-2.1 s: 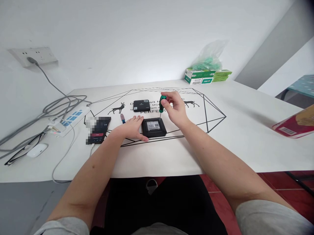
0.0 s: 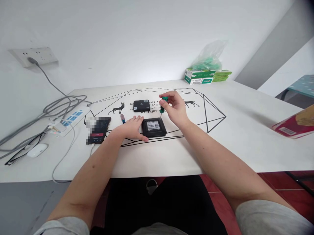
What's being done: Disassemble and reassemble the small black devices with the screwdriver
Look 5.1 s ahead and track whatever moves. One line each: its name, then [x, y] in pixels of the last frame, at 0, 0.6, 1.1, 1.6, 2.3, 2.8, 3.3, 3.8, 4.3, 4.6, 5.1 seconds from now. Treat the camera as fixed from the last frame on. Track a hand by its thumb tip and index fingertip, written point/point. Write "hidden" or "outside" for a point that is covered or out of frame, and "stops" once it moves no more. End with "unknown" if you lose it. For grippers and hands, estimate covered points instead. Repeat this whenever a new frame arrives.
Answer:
green and black screwdriver: [163, 106] [161, 106] [163, 107] [162, 106] [159, 106] [155, 110] [155, 110] [153, 110] [153, 110] [156, 110] [156, 110]
small black device with label: [154, 127] [154, 127] [154, 127] [154, 127] [160, 132] stops
left hand: [150, 141]/[143, 117] [150, 141]/[143, 117] [149, 141]/[143, 117] [150, 141]/[143, 117] [154, 147]/[151, 124] [157, 149]/[153, 119] stops
right hand: [159, 101]/[162, 97] [164, 98]/[162, 97] [160, 101]/[163, 98] [159, 102]/[162, 97] [158, 104]/[161, 95] [153, 109]/[153, 100] [155, 106]/[154, 98] [154, 109]/[151, 98] [156, 105]/[152, 98] [154, 107]/[157, 100] [152, 108]/[155, 101]

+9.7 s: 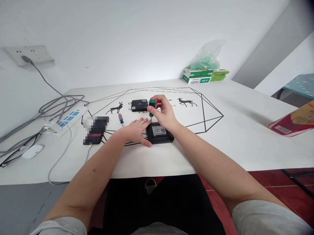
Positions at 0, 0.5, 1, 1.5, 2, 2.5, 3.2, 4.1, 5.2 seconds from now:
right hand: [148, 107]/[150, 100] [153, 103]/[149, 100] [151, 105]/[148, 99] [153, 103]/[155, 96] [149, 109]/[151, 102] [146, 112]/[148, 105] [155, 105]/[151, 105] [153, 107]/[153, 105] [152, 108]/[151, 105]

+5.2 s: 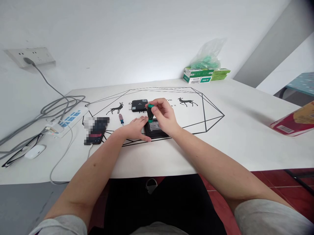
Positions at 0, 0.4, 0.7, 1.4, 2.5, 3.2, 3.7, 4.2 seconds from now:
green and black screwdriver: [151, 115] [152, 115] [150, 114] [150, 115] [175, 109] [179, 116] stops
small black device with label: [156, 129] [156, 129] [156, 129] [156, 129] [156, 129] [157, 128] [146, 121] [146, 123]
right hand: [152, 108]/[151, 105] [150, 108]/[151, 106] [152, 107]/[149, 105] [150, 110]/[147, 106] [169, 106]/[169, 103] [155, 114]/[157, 115] [142, 119]/[142, 106] [149, 134]/[142, 116]

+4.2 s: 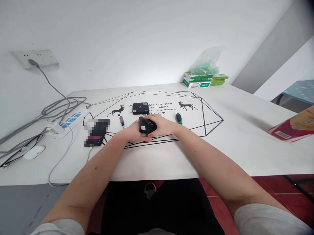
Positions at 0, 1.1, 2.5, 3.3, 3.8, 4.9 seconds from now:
green and black screwdriver: [179, 120] [179, 120] [179, 120] [179, 120] [179, 120] [154, 109]
small black device with label: [147, 125] [158, 108] stops
small black device with label: [140, 108] [140, 108] [146, 119] [153, 122] [157, 128] [161, 134]
left hand: [152, 141]/[150, 122] [142, 122]/[134, 114] [154, 129]/[148, 116] [157, 131]/[150, 109] [153, 141]/[151, 120] [157, 150]/[155, 122]
right hand: [149, 137]/[142, 119] [160, 113]/[157, 108] [160, 114]/[156, 108] [155, 139]/[146, 109] [165, 115]/[168, 109] [150, 107]/[152, 98]

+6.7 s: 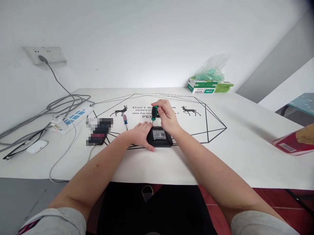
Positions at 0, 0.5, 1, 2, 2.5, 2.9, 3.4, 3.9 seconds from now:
left hand: [156, 152]/[155, 125] [156, 153]/[152, 122] [150, 150]/[148, 123] stops
right hand: [158, 106]/[151, 106] [151, 111]/[155, 106] [159, 107]/[152, 105] [160, 110]/[152, 106] [153, 113]/[152, 102] [161, 110]/[151, 105] [153, 113]/[156, 104] [161, 111]/[152, 103]

